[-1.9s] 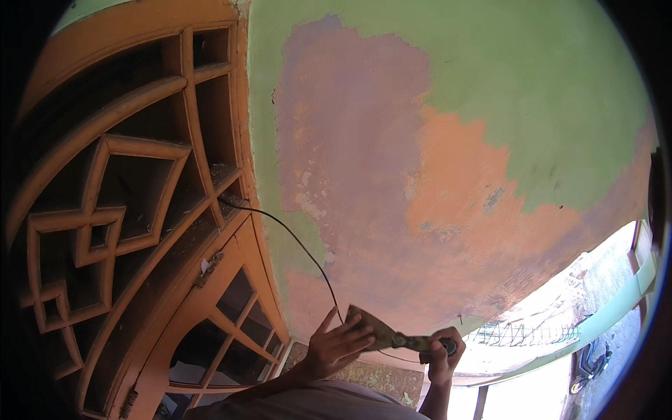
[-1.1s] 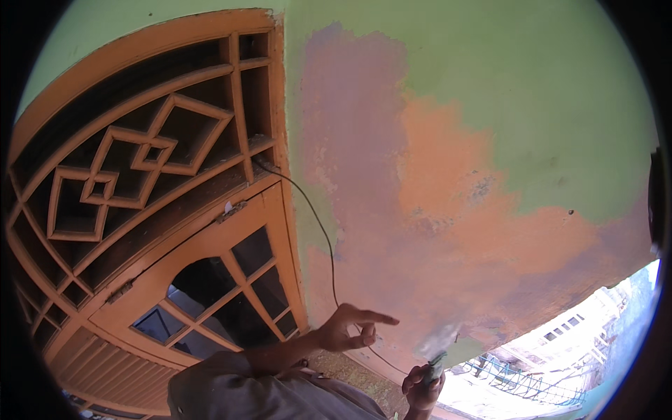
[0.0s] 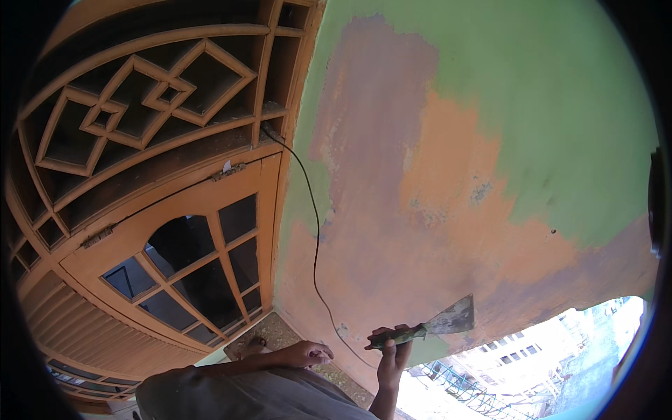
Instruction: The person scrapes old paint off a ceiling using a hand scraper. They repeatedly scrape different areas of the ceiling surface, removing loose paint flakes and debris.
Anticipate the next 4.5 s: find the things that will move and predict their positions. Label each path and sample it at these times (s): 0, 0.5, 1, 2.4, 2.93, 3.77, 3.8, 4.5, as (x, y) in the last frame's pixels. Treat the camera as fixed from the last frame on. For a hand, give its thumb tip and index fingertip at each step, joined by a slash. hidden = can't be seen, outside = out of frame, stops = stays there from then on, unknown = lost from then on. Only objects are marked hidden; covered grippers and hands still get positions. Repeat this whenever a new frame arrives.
metal paint scraper with green and black handle: (424, 329) (341, 272) (328, 223) (398, 98) (386, 112) (363, 315) (366, 319) (340, 342)
left hand: (329, 357)/(332, 357) (293, 291)/(312, 284) (292, 246)/(300, 264) (278, 264)/(280, 270) (273, 39)/(286, 31) (290, 176)/(323, 190) (278, 202)/(316, 218) outside/(400, 418)
right hand: (391, 339)/(397, 325) (304, 290)/(312, 276) (298, 260)/(302, 243) (369, 109)/(369, 108) (359, 119)/(356, 112) (368, 313)/(381, 300) (372, 316)/(382, 304) (331, 333)/(323, 341)

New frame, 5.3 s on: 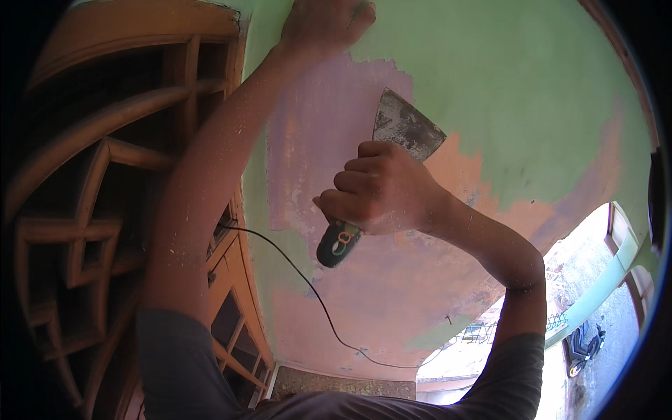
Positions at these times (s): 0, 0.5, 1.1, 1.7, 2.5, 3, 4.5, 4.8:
metal paint scraper with green and black handle: (377, 178) (372, 160) (378, 154) (389, 141) (375, 156) (370, 164) (388, 117) (380, 149)
left hand: (364, 2)/outside (365, 5)/outside (379, 6)/outside outside (373, 7)/outside outside outside (371, 6)/outside
right hand: (334, 197)/(344, 198) (333, 173)/(342, 175) (349, 170)/(358, 168) (351, 166)/(358, 163) (340, 175)/(345, 170) (340, 186)/(347, 181) (344, 128)/(349, 134) (342, 163)/(349, 164)

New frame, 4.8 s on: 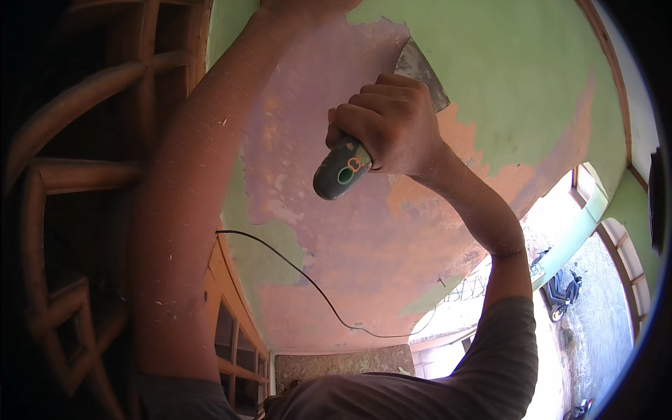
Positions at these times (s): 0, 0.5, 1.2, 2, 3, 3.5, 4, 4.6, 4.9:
metal paint scraper with green and black handle: (384, 120) (409, 113) (453, 295) (410, 261) (417, 84) (411, 109) (404, 98) (392, 101) (395, 102)
left hand: outside outside (467, 184)/(484, 132) (376, 237)/(365, 236) (400, 74)/(420, 53) (392, 83)/(416, 63) (372, 78)/(408, 58) (372, 74)/(392, 58) (377, 77)/(397, 62)
right hand: (339, 138)/(351, 138) (356, 104)/(379, 121) (467, 319)/(451, 301) (435, 284)/(439, 250) (443, 123)/(436, 89) (436, 138)/(427, 103) (431, 130)/(419, 96) (422, 128)/(407, 96) (425, 134)/(408, 102)

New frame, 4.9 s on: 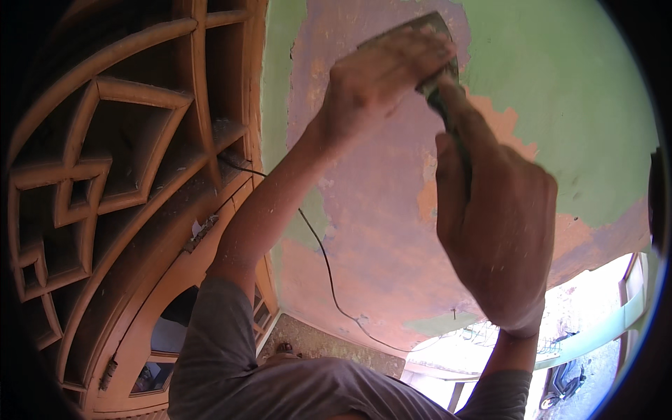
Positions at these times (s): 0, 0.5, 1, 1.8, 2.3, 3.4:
metal paint scraper with green and black handle: (436, 89) (435, 61) (437, 50) (433, 76) (424, 71) (410, 84)
left hand: (428, 61)/(448, 47) (412, 72)/(446, 28) (406, 34)/(443, 17) (406, 50)/(448, 32) (406, 46)/(447, 30) (393, 58)/(429, 36)
right hand: (455, 130)/(446, 91) (459, 99)/(447, 54) (456, 97)/(442, 52) (448, 115)/(437, 75) (439, 99)/(428, 63) (429, 123)/(414, 88)

